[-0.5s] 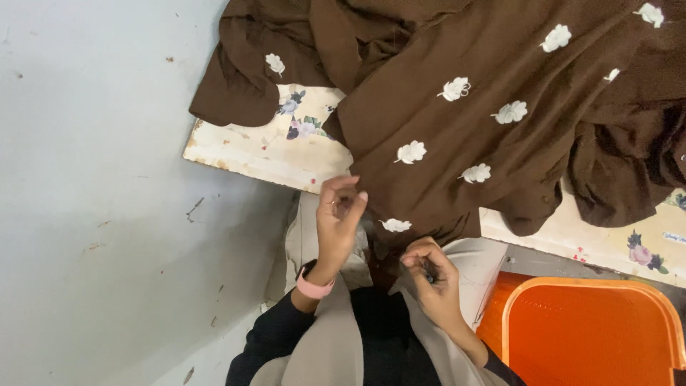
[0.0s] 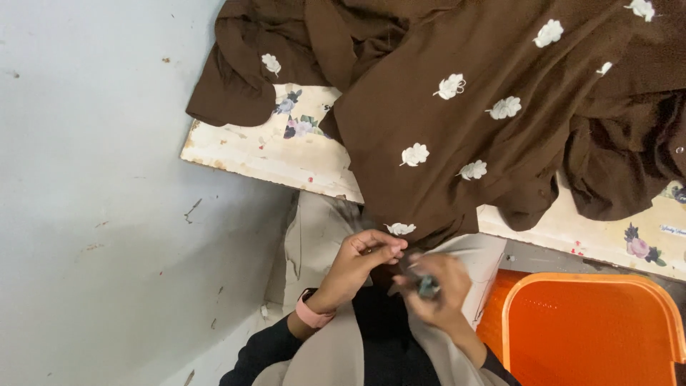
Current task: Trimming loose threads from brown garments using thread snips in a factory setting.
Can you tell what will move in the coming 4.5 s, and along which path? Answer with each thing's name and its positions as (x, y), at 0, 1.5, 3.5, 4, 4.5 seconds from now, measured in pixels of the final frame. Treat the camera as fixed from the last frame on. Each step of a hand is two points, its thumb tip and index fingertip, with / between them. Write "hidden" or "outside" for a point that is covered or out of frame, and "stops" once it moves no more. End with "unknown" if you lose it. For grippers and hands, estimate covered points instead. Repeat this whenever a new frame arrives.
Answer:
thread snips: (428, 286) (437, 266) hidden hidden hidden
brown garment with white leaf embroidery: (466, 107) (466, 107) hidden hidden (553, 347)
brown garment with white flower embroidery: (622, 161) (622, 161) (622, 161) (622, 161) (675, 105)
left hand: (397, 248)/(402, 245) (393, 240)/(405, 218) (311, 149)/(289, 126) (343, 158)/(319, 133) (344, 154)/(328, 133)
right hand: (400, 275)/(412, 268) (424, 259)/(428, 248) unknown

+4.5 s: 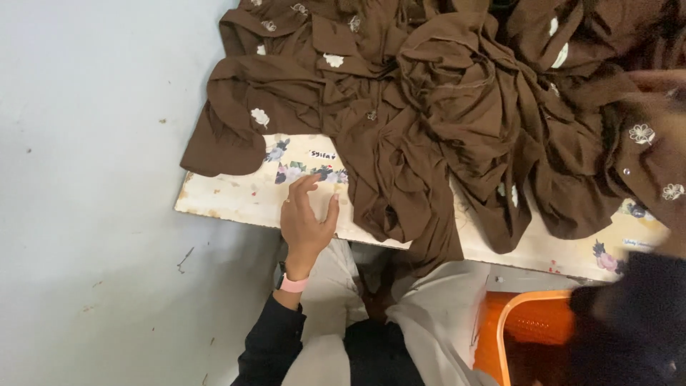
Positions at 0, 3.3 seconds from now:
brown garment with white flower embroidery: (606, 145) (459, 140)
left hand: (336, 196)/(320, 178) (294, 206)/(314, 204)
right hand: (581, 103)/(577, 78) (624, 253)/(640, 266)

